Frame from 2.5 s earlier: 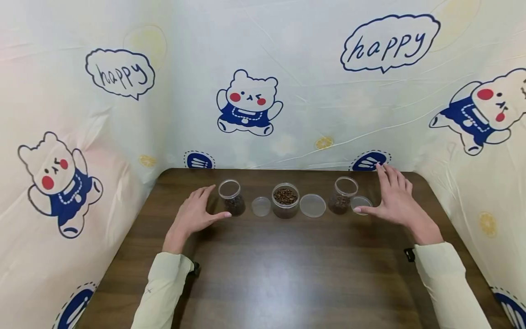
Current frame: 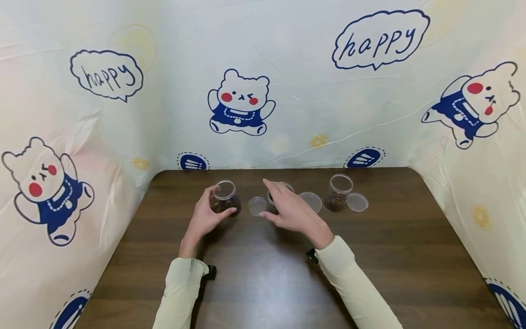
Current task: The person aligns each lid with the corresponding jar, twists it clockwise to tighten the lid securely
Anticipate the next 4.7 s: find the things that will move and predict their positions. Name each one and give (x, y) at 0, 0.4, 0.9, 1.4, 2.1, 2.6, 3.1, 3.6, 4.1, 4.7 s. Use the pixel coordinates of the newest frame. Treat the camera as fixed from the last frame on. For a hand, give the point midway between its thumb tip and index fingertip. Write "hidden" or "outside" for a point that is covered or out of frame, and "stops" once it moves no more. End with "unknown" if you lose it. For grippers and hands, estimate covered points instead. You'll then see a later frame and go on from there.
tall clear jar of coffee beans: (228, 199) (227, 199) (228, 199) (227, 199) (227, 200) (225, 199) (221, 198) (224, 203) (232, 207) (248, 220)
small clear plastic lid: (257, 206) (257, 206) hidden hidden hidden hidden hidden (246, 218) (259, 230) (287, 234)
left hand: (218, 198) (218, 198) (221, 198) (221, 199) (221, 200) (219, 199) (215, 198) (220, 203) (227, 207) (243, 220)
right hand: (254, 197) (243, 200) (233, 206) (236, 206) (237, 211) (235, 210) (233, 215) (237, 223) (247, 229) (273, 231)

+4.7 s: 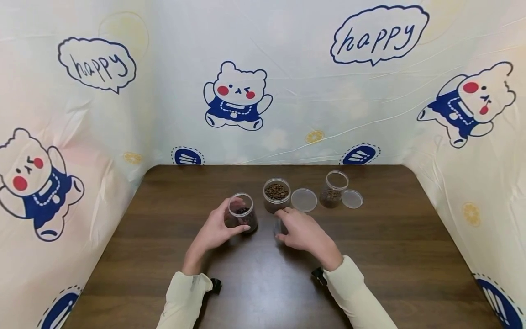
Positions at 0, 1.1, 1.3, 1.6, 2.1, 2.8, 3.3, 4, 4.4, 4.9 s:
tall clear jar of coffee beans: (243, 215) (271, 224) stops
small clear plastic lid: (281, 229) (308, 232) (307, 231) (310, 232) (309, 229) (312, 226) (309, 222) (297, 210) (285, 211) (278, 214)
left hand: (238, 215) (266, 225) stops
right hand: (268, 226) (297, 234) (295, 232) (303, 232) (304, 230) (303, 229) (300, 224) (287, 214) (277, 212) (268, 216)

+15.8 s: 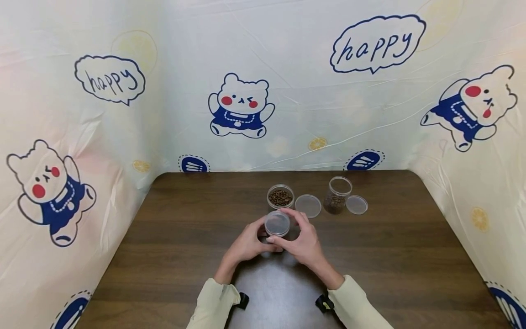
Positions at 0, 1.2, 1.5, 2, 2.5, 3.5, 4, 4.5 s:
tall clear jar of coffee beans: (277, 233) (276, 233) (277, 233) (272, 229) (259, 221) (231, 204) (221, 199) (223, 198)
small clear plastic lid: (277, 223) (276, 223) (277, 223) (272, 219) (258, 210) (227, 194) (218, 190) (219, 188)
left hand: (274, 234) (272, 235) (272, 235) (266, 230) (252, 223) (223, 207) (215, 203) (216, 201)
right hand: (267, 224) (269, 230) (269, 231) (263, 226) (251, 217) (222, 201) (213, 197) (216, 195)

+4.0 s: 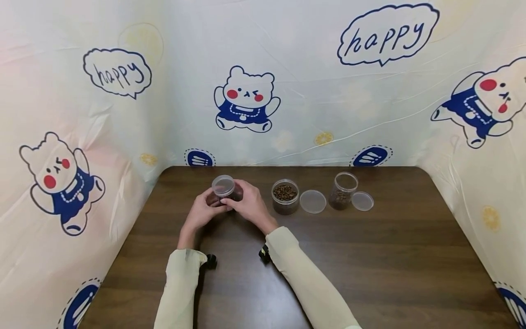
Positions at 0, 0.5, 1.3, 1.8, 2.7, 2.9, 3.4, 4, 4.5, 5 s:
left hand: (220, 197) (221, 195) (219, 195) (209, 184) (245, 180) (253, 182) (267, 188) (277, 194) stops
right hand: (218, 191) (221, 189) (223, 188) (230, 188) (270, 178) (282, 180) (293, 192) (296, 199) stops

